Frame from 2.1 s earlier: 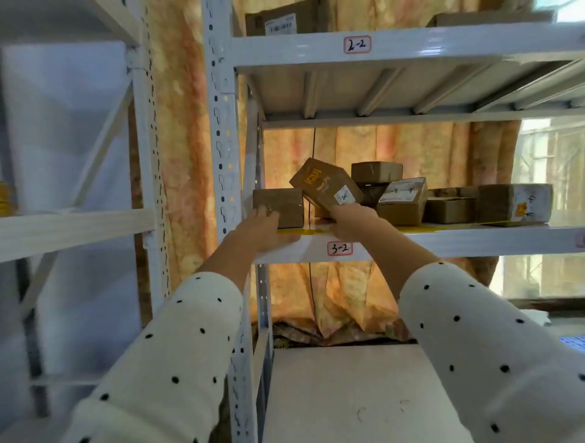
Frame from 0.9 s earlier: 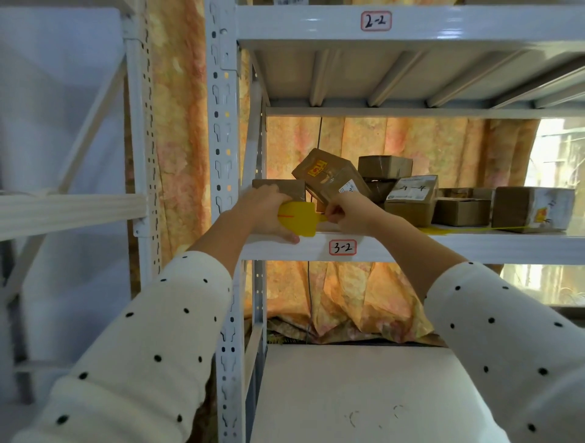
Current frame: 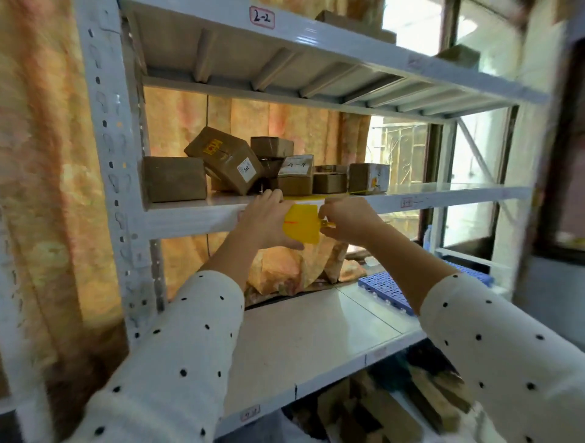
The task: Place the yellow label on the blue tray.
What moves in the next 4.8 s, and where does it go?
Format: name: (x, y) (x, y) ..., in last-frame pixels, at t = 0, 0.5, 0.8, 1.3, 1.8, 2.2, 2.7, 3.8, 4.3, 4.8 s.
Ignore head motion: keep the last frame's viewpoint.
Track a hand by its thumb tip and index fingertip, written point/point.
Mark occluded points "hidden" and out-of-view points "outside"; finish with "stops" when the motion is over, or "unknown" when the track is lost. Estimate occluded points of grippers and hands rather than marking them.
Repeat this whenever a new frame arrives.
yellow plastic tag label marked 1: (302, 223) (453, 269) (504, 279) (491, 281) (452, 263) (433, 273) (419, 287) (422, 298) (422, 298) (442, 296)
left hand: (309, 246)/(294, 202) (442, 288)/(438, 243) (492, 300)/(484, 256) (480, 296)/(475, 263) (446, 276)/(440, 252) (431, 284)/(418, 264) (424, 296)/(403, 282) (427, 306)/(407, 296) (427, 309)/(403, 294) (428, 290)/(409, 279)
right hand: (317, 225)/(316, 212) (472, 268)/(472, 264) (524, 273)/(519, 272) (504, 283)/(501, 275) (469, 261)/(465, 258) (444, 269)/(439, 269) (424, 281)/(418, 283) (429, 294)/(424, 296) (429, 294)/(424, 295) (432, 278)/(428, 272)

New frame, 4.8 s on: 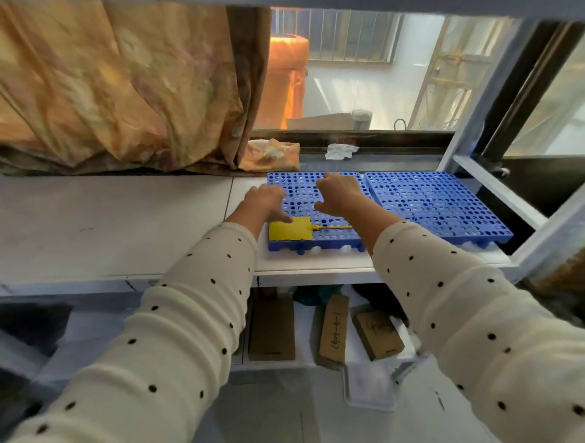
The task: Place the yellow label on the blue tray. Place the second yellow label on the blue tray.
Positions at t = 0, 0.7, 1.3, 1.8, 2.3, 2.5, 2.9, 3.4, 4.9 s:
left hand: (294, 218)/(282, 190) (330, 138)/(307, 98) (295, 134)/(256, 55) outside unknown
right hand: (314, 200)/(322, 188) (382, 120)/(394, 75) (402, 120)/(431, 60) outside unknown

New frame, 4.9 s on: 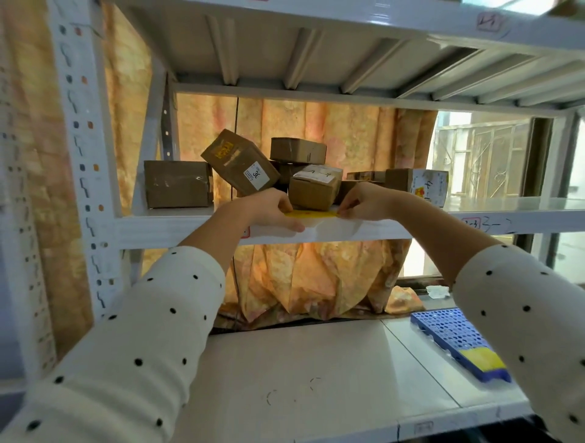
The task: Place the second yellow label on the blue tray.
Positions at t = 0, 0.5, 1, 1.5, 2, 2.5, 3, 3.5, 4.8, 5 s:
yellow plastic tag label marked 2: (309, 215) (305, 208) (282, 209) (283, 211) (358, 222) (564, 303) outside outside outside outside
left hand: (306, 225)/(293, 214) (306, 220)/(289, 208) (279, 235)/(273, 195) (285, 244)/(272, 179) (355, 250)/(344, 184) (552, 331)/(544, 258) outside outside outside outside/(584, 318)
right hand: (341, 211)/(341, 216) (332, 205)/(331, 211) (312, 209)/(307, 210) (309, 210)/(307, 203) (390, 222)/(389, 214) outside outside outside outside outside

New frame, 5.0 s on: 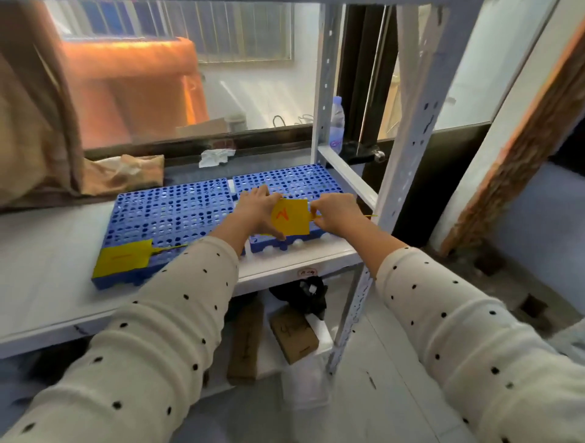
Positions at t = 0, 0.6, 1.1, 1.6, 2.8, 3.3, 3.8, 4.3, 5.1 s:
yellow plastic tag label marked 2: (290, 216) (272, 218) (273, 223) (270, 227) (270, 227) (270, 227) (270, 227) hidden hidden
left hand: (287, 238)/(281, 193) (274, 234)/(261, 202) (274, 238)/(262, 211) (266, 215)/(251, 194) (205, 132)/(173, 97) (37, 269)/outside unknown
right hand: (314, 211)/(313, 209) (293, 210)/(291, 209) (294, 220)/(294, 215) (289, 199)/(293, 193) (303, 121)/(312, 49) (185, 264)/(233, 100) unknown

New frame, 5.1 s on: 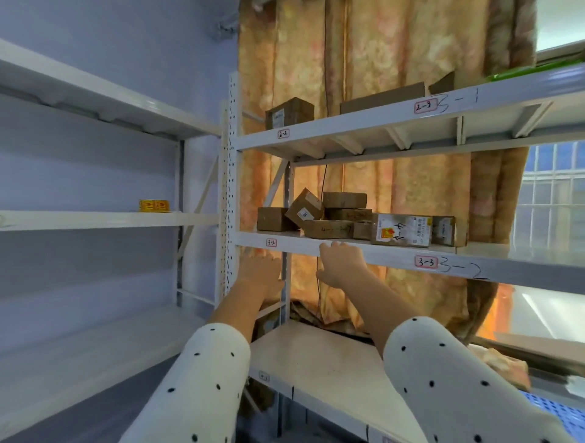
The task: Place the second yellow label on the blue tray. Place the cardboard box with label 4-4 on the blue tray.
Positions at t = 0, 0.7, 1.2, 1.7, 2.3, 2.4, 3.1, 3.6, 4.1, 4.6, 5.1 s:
cardboard box with white 4-4 label: (327, 229) (327, 229) (334, 231) (326, 223) (310, 211) (308, 211) (286, 230) (337, 240) (464, 294) (548, 365) (559, 386)
left hand: (283, 274)/(274, 267) (305, 235)/(292, 229) (326, 224)/(313, 217) (319, 224)/(301, 206) (309, 230)/(289, 211) (307, 231)/(288, 213) (283, 249)/(269, 232) (334, 265)/(320, 243) (462, 341)/(430, 292) (559, 422)/(508, 357) (577, 426)/(524, 376)
right hand: (318, 265)/(323, 250) (335, 231)/(337, 227) (337, 228)/(342, 226) (323, 230)/(332, 226) (314, 224)/(319, 228) (313, 226)/(317, 229) (297, 250)/(308, 232) (350, 269)/(367, 252) (498, 367)/(547, 345) outside outside

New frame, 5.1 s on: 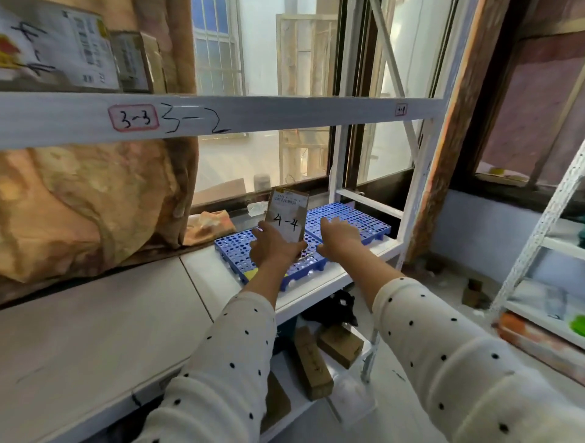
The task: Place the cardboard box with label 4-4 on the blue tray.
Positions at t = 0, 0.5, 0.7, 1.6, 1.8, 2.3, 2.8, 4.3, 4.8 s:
cardboard box with white 4-4 label: (286, 218) (259, 224) (249, 230) (236, 235) (235, 234) (239, 239) (239, 239) (239, 239) hidden
left hand: (307, 241)/(263, 225) (279, 238)/(241, 232) (270, 239)/(232, 239) (252, 235)/(218, 242) (255, 230)/(215, 242) (240, 207)/(222, 207) (271, 210)/(252, 200) (216, 164)/(176, 142) (3, 173)/outside
right hand: (316, 246)/(325, 223) (293, 237)/(293, 220) (284, 239)/(283, 227) (260, 235)/(258, 225) (255, 232)/(255, 222) (254, 210)/(252, 198) (288, 210)/(285, 192) (269, 156)/(256, 116) (130, 168)/(113, 114)

